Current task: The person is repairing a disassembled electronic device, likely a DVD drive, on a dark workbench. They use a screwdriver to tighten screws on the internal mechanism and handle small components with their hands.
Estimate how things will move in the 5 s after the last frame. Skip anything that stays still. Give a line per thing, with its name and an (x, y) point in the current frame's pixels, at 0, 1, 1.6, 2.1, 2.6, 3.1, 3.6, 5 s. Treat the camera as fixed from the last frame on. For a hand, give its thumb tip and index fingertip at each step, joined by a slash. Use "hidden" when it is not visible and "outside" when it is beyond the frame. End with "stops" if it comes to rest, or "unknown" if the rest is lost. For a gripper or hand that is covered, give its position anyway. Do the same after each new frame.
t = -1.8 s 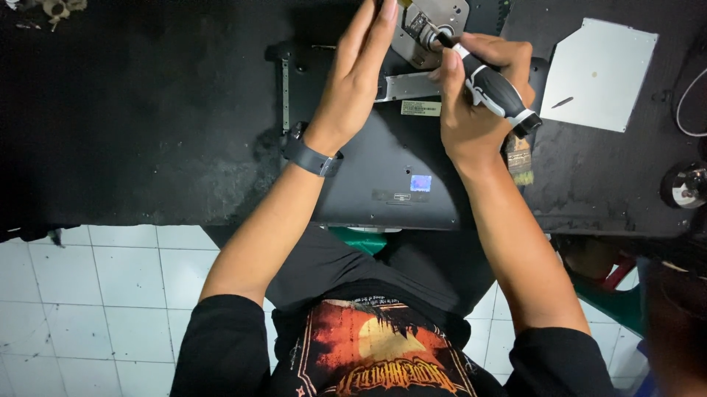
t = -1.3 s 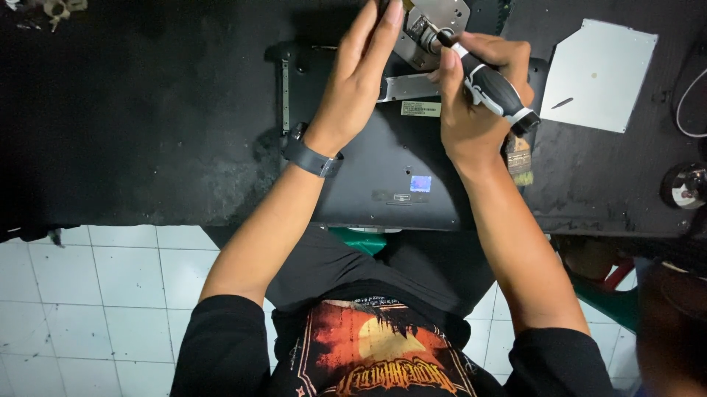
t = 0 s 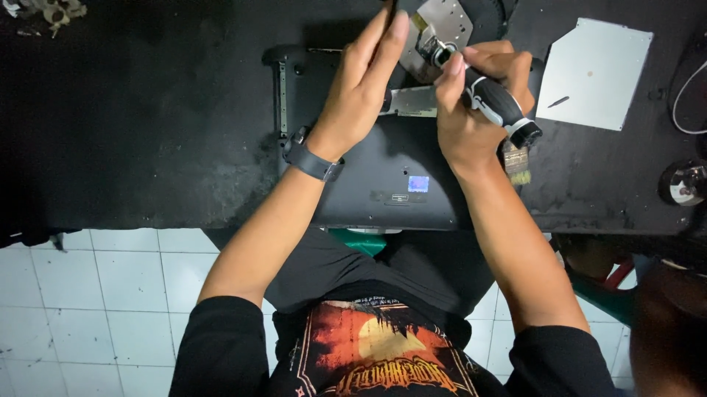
open DVD drive: (440, 40) (441, 40) (442, 39) (454, 53) (458, 54) (459, 56) (454, 51) (429, 32)
black and white screwdriver: (494, 99) (494, 104) (501, 101) (499, 98) (498, 99) (500, 100) (500, 95) (510, 74)
left hand: (402, 34)/outside (405, 28)/(430, 15) (401, 32)/outside (423, 46)/(435, 64) (426, 49)/(440, 59) (427, 47)/(434, 66) (421, 41)/(434, 54) (413, 35)/outside
right hand: (460, 58)/(474, 69) (463, 60)/(470, 64) (466, 58)/(475, 63) (464, 61)/(477, 57) (466, 58)/(479, 60) (468, 59)/(479, 61) (466, 56)/(477, 57) (514, 42)/(509, 26)

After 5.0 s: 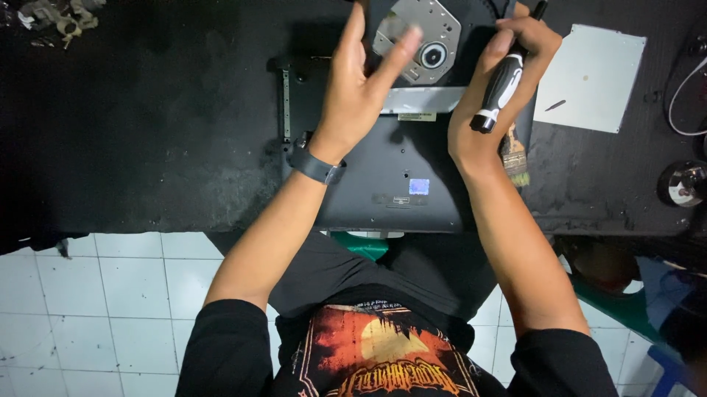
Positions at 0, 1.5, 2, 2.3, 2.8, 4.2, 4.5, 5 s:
left hand: (412, 44)/outside (425, 68)/outside (400, 45)/outside (400, 43)/outside (399, 42)/outside (419, 58)/outside (404, 44)/outside (427, 64)/outside

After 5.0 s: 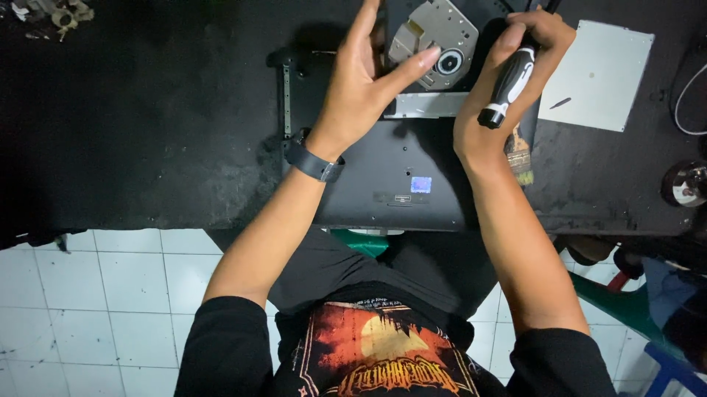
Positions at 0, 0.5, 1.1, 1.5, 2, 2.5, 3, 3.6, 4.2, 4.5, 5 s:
black and white screwdriver: (515, 75) (513, 75) (517, 73) (515, 73) (513, 73) (513, 74) (516, 73) (513, 74) (515, 71) (525, 72) (492, 90)
left hand: (430, 60)/outside (424, 54)/outside (415, 46)/outside (414, 41)/outside (415, 45)/outside (429, 59)/outside (415, 46)/outside (433, 61)/(410, 13) (411, 43)/outside (438, 81)/outside (385, 13)/outside
right hand: (518, 45)/(516, 30) (519, 44)/(514, 30) (524, 40)/(518, 29) (519, 43)/(515, 29) (518, 43)/(511, 30) (517, 46)/(510, 31) (518, 44)/(515, 29) (521, 42)/(514, 34) (522, 41)/(513, 32) (528, 44)/(521, 29) (464, 45)/(495, 61)

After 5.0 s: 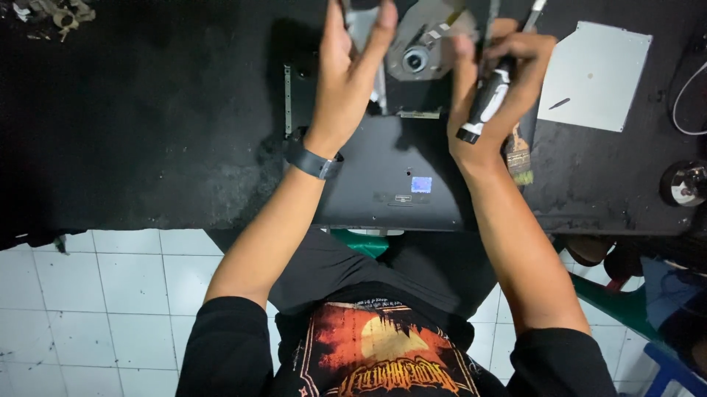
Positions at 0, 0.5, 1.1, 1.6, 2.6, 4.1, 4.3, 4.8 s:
open DVD drive: (431, 42) (425, 17) (428, 33) (430, 35) (433, 29) (431, 32) stops
black and white screwdriver: (493, 90) (521, 98) (479, 90) (481, 91) (493, 84) (476, 93) stops
left hand: (386, 14)/outside (390, 14)/(395, 8) (399, 28)/(400, 10) (403, 31)/(405, 11) (407, 32)/(407, 15) (409, 37)/(409, 11) (408, 37)/(408, 15) (404, 33)/(403, 21)
right hand: (465, 45)/(495, 62) (524, 53)/(549, 8) (459, 54)/(484, 58) (460, 56)/(488, 56) (482, 40)/(501, 50) (456, 52)/(481, 60) (458, 51)/(482, 58) (450, 51)/(476, 60)

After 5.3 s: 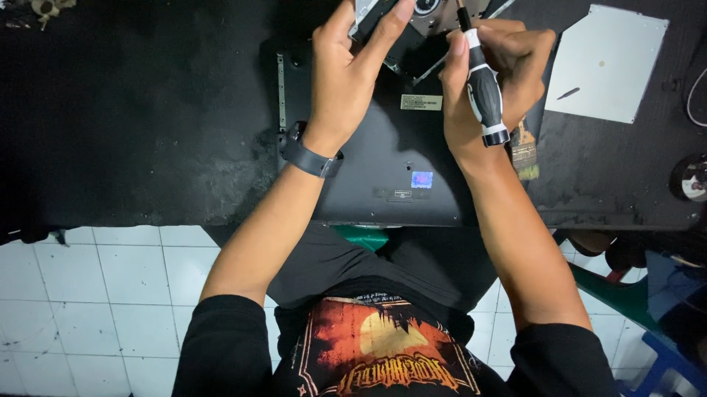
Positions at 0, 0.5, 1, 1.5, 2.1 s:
black and white screwdriver: (483, 86) (483, 86) (511, 73) (495, 79) (527, 102)
right hand: (461, 40)/(487, 48) (464, 38)/(487, 50) (499, 26)/(517, 39) (478, 32)/(500, 44) (525, 45)/(551, 38)

